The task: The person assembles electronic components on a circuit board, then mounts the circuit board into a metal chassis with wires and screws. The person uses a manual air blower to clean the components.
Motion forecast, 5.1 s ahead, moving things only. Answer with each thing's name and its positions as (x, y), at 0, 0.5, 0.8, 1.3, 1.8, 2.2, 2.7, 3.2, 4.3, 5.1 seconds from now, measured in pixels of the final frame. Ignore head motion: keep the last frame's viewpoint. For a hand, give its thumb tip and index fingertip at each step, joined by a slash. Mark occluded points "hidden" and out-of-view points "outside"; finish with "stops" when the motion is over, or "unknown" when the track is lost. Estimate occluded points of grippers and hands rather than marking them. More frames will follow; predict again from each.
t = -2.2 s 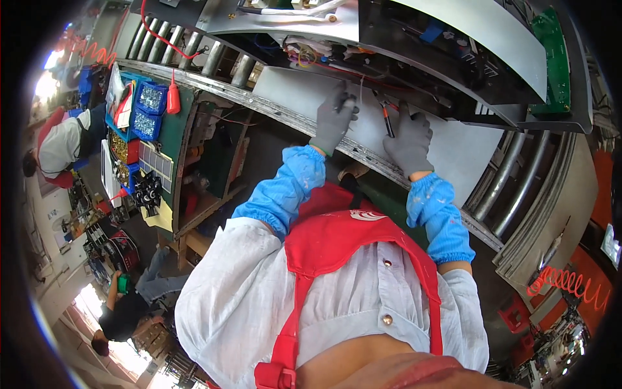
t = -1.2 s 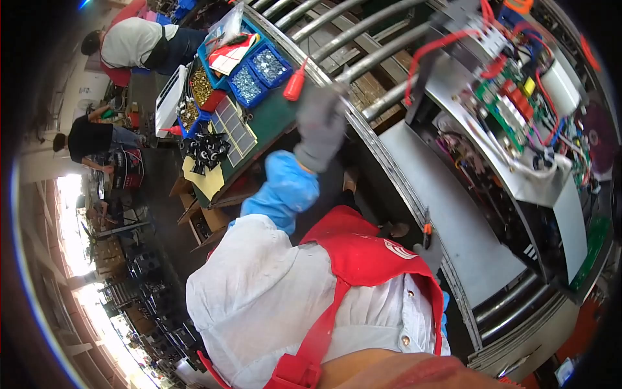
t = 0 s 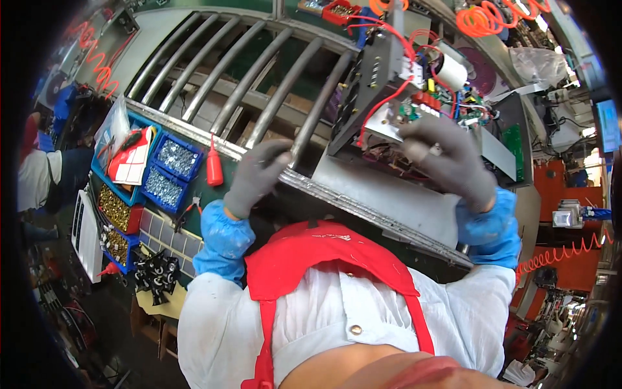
red breaker wires: (389, 97) (389, 97) (403, 39) (410, 31) (389, 35) (390, 34) (432, 41) (433, 38) (432, 38) (417, 38)
left hand: (290, 159)/(294, 147) (349, 89)/(358, 92) (402, 48)/(387, 45) (403, 37)/(385, 38) (395, 22)/(377, 15) (404, 15)/(390, 3) (433, 21)/(422, 7) (434, 26)/(423, 15) (422, 11)/(406, 8) (407, 9)/(382, 9)
right hand: (410, 149)/(405, 140) (421, 59)/(412, 51) (406, 55)/(402, 50) outside (399, 13)/(397, 13) (394, 13)/(388, 11) outside outside outside (394, 24)/(389, 24)

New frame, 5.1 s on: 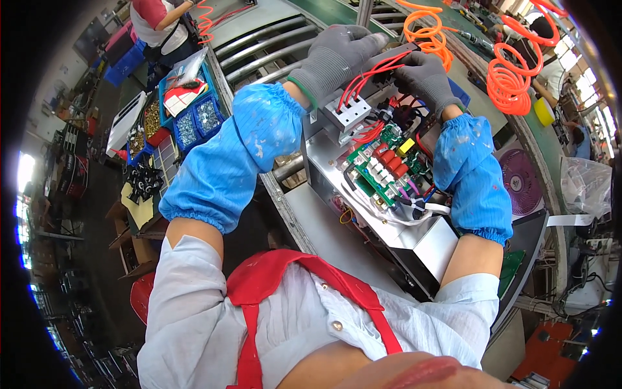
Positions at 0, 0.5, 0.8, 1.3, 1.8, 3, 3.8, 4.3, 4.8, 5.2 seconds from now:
left hand: (382, 43)/(370, 45) (334, 40)/(336, 41) (209, 135)/(209, 135) (209, 123)/(209, 119) (200, 105)/(203, 106) (336, 66)/(338, 65) (337, 68)/(338, 67) (339, 68)/(339, 65) (360, 50)/(371, 45) (331, 71)/(338, 69)
right hand: (398, 70)/(398, 71) (408, 70)/(415, 66) (435, 78)/(441, 76) (456, 88)/(459, 87) (458, 89)/(461, 88) (424, 70)/(427, 69) (396, 70)/(401, 71) (403, 76)/(406, 75) (380, 49)/(377, 54) (400, 74)/(405, 72)

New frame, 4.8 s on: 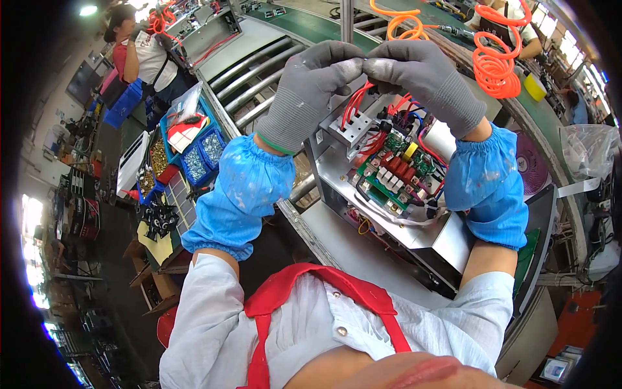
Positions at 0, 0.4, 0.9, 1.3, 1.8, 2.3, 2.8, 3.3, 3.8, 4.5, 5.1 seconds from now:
left hand: (352, 68)/(360, 61) (328, 91)/(334, 88) (327, 93)/(337, 95) (268, 152)/(270, 150) (200, 168)/(197, 165) (194, 152)/(196, 151) (314, 70)/(316, 60) (362, 64)/(363, 54) (334, 84)/(336, 77) (332, 87)/(333, 80) (322, 89)/(324, 83)
right hand: (370, 64)/(368, 68) (392, 81)/(396, 78) (389, 81)/(397, 80) (409, 79)/(406, 83) (435, 88)/(435, 85) (434, 87)/(433, 86) (382, 76)/(386, 74) (409, 62)/(406, 65) (388, 84)/(394, 82) (387, 78)/(395, 81) (386, 82)/(390, 87)

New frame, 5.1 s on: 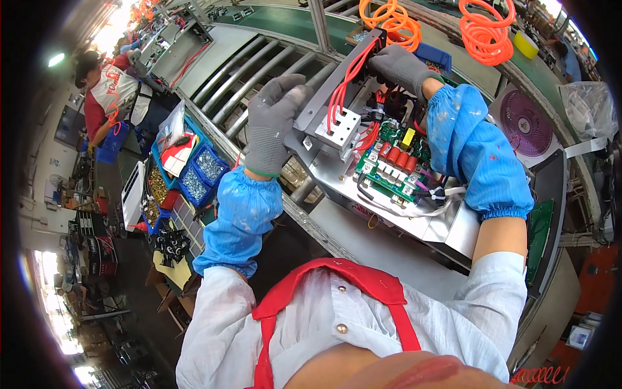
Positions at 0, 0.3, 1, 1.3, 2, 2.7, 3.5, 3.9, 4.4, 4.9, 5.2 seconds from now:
small silver fastener: hidden hidden hidden hidden (337, 77) (355, 76) hidden hidden hidden hidden hidden
left hand: (301, 89)/(302, 81) (295, 99)/(296, 90) (302, 120)/(304, 110) (302, 121)/(305, 113) (318, 87)/(326, 67) (346, 87)/(345, 67) (325, 93)/(326, 85) (324, 95)/(323, 84) (327, 95)/(325, 85) (304, 95)/(317, 90) (235, 159)/(234, 156)
right hand: (370, 65)/(376, 69) (381, 75)/(379, 70) (381, 91)/(391, 85) (394, 85)/(394, 75) (355, 73)/(347, 67) (365, 81)/(352, 79) (380, 61)/(383, 62) (377, 61)/(380, 65) (377, 62)/(382, 65) (388, 54)/(383, 57) (407, 55)/(400, 56)

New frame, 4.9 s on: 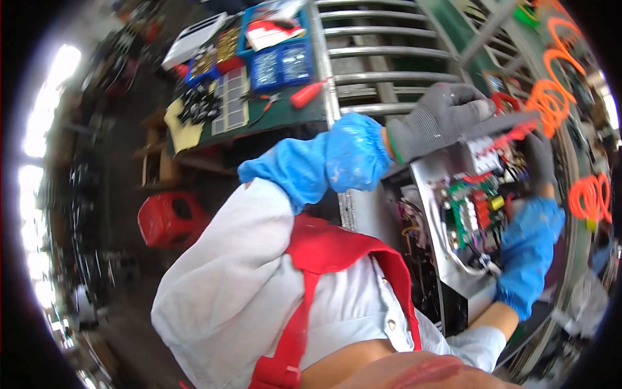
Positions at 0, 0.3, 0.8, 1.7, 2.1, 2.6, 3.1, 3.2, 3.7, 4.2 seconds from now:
left hand: (480, 109)/(479, 110) (325, 80)/(324, 77) (288, 72)/(288, 68) (263, 76)/(265, 72) (256, 73)/(255, 72) (264, 71)/(264, 67) (308, 37)/(315, 35) (332, 35)/(341, 33) (510, 97)/(512, 92) (536, 142)/(542, 140)
right hand: (520, 126)/(514, 123) (528, 139)/(522, 133) (535, 147)/(530, 142) (542, 157)/(538, 154) (538, 152)/(537, 144) (545, 157)/(543, 153) (532, 142)/(527, 137) (520, 129)/(515, 125) (536, 141)/(526, 138) (546, 144)/(533, 142)

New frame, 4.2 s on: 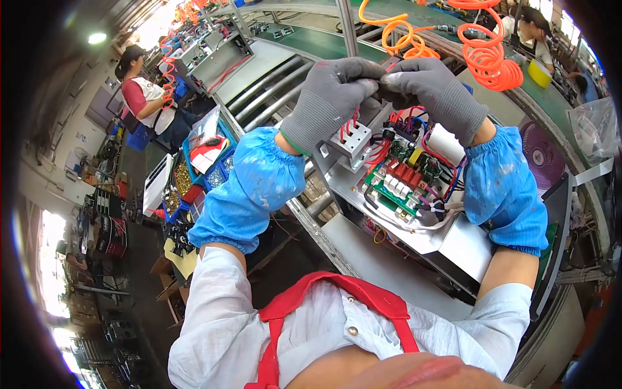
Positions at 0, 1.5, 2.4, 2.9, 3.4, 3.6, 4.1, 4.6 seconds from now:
left hand: (375, 85)/(384, 77) (363, 92)/(371, 71) (405, 74)/(404, 64) (391, 70)/(391, 64) (393, 75)/(393, 71) (392, 68)/(401, 58) stops
right hand: (385, 76)/(384, 86) (375, 85)/(373, 94) (414, 76)/(417, 78) (406, 78)/(411, 79) (404, 84)/(407, 83) (400, 84)/(402, 85) (392, 80)/(394, 78) (394, 84)/(396, 82)

